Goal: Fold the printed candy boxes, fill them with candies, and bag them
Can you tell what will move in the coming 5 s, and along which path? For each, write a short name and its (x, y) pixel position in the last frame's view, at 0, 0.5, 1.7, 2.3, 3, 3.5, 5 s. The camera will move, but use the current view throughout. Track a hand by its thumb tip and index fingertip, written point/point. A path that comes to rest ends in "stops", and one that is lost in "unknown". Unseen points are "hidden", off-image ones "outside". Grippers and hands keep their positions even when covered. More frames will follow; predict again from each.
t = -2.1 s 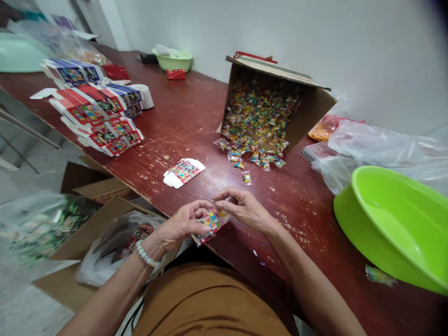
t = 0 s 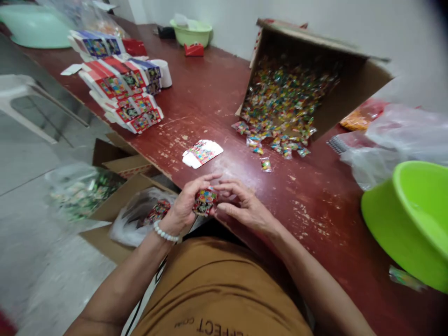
red printed candy box: (203, 152) (203, 152) (209, 140) (225, 190) (237, 180) (234, 191) (231, 190)
left hand: (210, 183)/(220, 174) (172, 163)/(168, 153) (200, 144)/(201, 148) (236, 200)/(241, 202) (246, 184)/(237, 173) (239, 182)/(233, 175) (241, 178)/(239, 172)
right hand: (219, 205)/(215, 191) (240, 187)/(239, 183) (240, 165)/(243, 157) (239, 174)/(232, 162) (247, 171)/(243, 179) (244, 175)/(243, 179) (248, 166)/(244, 167)

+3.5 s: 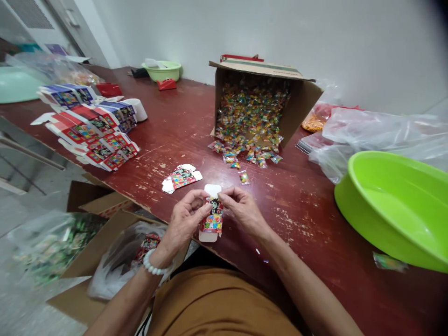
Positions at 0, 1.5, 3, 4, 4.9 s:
red printed candy box: (211, 215) (210, 213) (211, 217) (206, 220) (200, 217)
clear-wrapped candy: (244, 177) (244, 177) (219, 203) hidden hidden
left hand: (213, 205)/(209, 198) (216, 200)/(216, 193) (223, 221)/(223, 205) (209, 191)/(217, 204) (202, 194)/(213, 193)
right hand: (218, 196)/(219, 200) (225, 185)/(222, 187) (224, 198)/(222, 199) (212, 199)/(212, 203) (203, 216)/(203, 200)

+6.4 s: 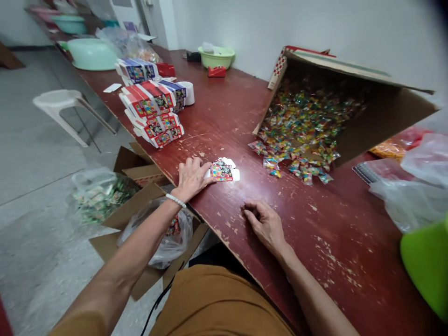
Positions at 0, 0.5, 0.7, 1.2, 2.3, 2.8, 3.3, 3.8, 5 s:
red printed candy box: (221, 173) (240, 209) (241, 230) (245, 219) (254, 233) (248, 231) (250, 228) (246, 206) (246, 222)
left hand: (217, 180)/(211, 167) (235, 211)/(235, 205) (240, 236)/(252, 240) (250, 234)/(249, 231) (256, 217)/(253, 210) (244, 201)/(256, 213) (250, 204)/(259, 211) (252, 197)/(246, 191) (253, 212)/(252, 211)
right hand: (247, 211)/(244, 207) (256, 195)/(251, 194) (252, 204)/(246, 199) (253, 217)/(250, 194) (259, 209)/(260, 200) (258, 213)/(253, 218) (256, 208)/(254, 210) (273, 172)/(272, 169) (272, 198)/(271, 194)

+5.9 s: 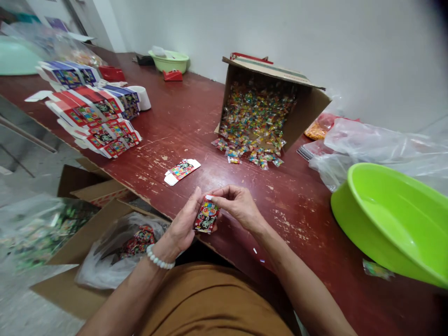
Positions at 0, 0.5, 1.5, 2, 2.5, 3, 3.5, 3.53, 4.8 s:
red printed candy box: (182, 170) (182, 170) (181, 173) (188, 170) (208, 203) (205, 215) (215, 203) (215, 204) (210, 214)
left hand: (203, 187)/(223, 191) (205, 191)/(217, 191) (176, 178)/(168, 169) (180, 173)/(175, 177) (204, 209)/(212, 205) (219, 221)/(217, 228) (219, 205)/(204, 187) (218, 206)/(204, 186) (208, 191)/(220, 217)
right hand: (209, 199)/(211, 199) (207, 207)/(206, 208) (220, 203)/(219, 200) (220, 198)/(220, 196) (218, 184)/(218, 180) (214, 205)/(213, 187) (221, 193)/(221, 190) (220, 193)/(223, 188) (216, 194)/(216, 198)

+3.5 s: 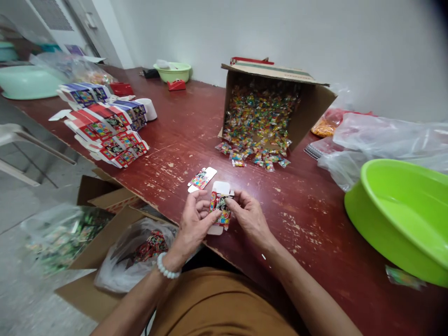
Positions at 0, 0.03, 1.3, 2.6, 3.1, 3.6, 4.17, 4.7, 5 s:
red printed candy box: (221, 208) (220, 210) (216, 219) (199, 205) (216, 223) (224, 221) (220, 229) (215, 224) (208, 226)
clear-wrapped orange candy: hidden hidden hidden (242, 176) (227, 198) hidden hidden hidden hidden
left hand: (224, 210)/(210, 193) (224, 211)/(209, 192) (213, 197)/(226, 222) (199, 202)/(190, 199) (219, 224)/(220, 215) (232, 232)/(232, 212) (226, 207)/(230, 214) (208, 195)/(229, 204) (212, 197)/(224, 200)
right hand: (225, 199)/(226, 195) (225, 199)/(228, 193) (220, 200)/(221, 203) (243, 171)/(241, 166) (235, 194)/(230, 187) (226, 211)/(226, 195) (221, 211)/(220, 205) (217, 205)/(218, 208) (215, 217)/(213, 215)

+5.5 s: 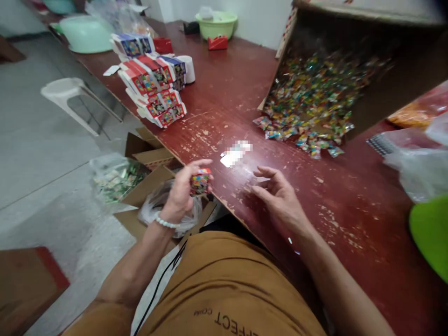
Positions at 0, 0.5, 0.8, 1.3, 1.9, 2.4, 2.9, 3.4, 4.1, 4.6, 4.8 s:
red printed candy box: (236, 153) (236, 153) (236, 150) (238, 158) (239, 164) (244, 161) (256, 164) (262, 169) (243, 173) (252, 177) (255, 181)
left hand: (199, 169)/(209, 164) (190, 154)/(188, 149) (235, 161)/(225, 150) (231, 157)/(226, 156) (241, 173)/(233, 161) (244, 160)/(243, 160) (258, 163)/(256, 158) (269, 189)/(267, 180) (233, 164)/(249, 176) (261, 185)/(258, 186) (268, 188)/(261, 186)
right hand: (252, 188)/(256, 173) (258, 189)/(258, 186) (260, 187)/(259, 185) (262, 181)/(261, 177) (241, 166)/(245, 164) (253, 152)/(256, 154) (264, 148)/(264, 145) (257, 172)/(263, 159) (287, 179)/(287, 182) (262, 175)/(257, 161) (260, 172)/(257, 175)

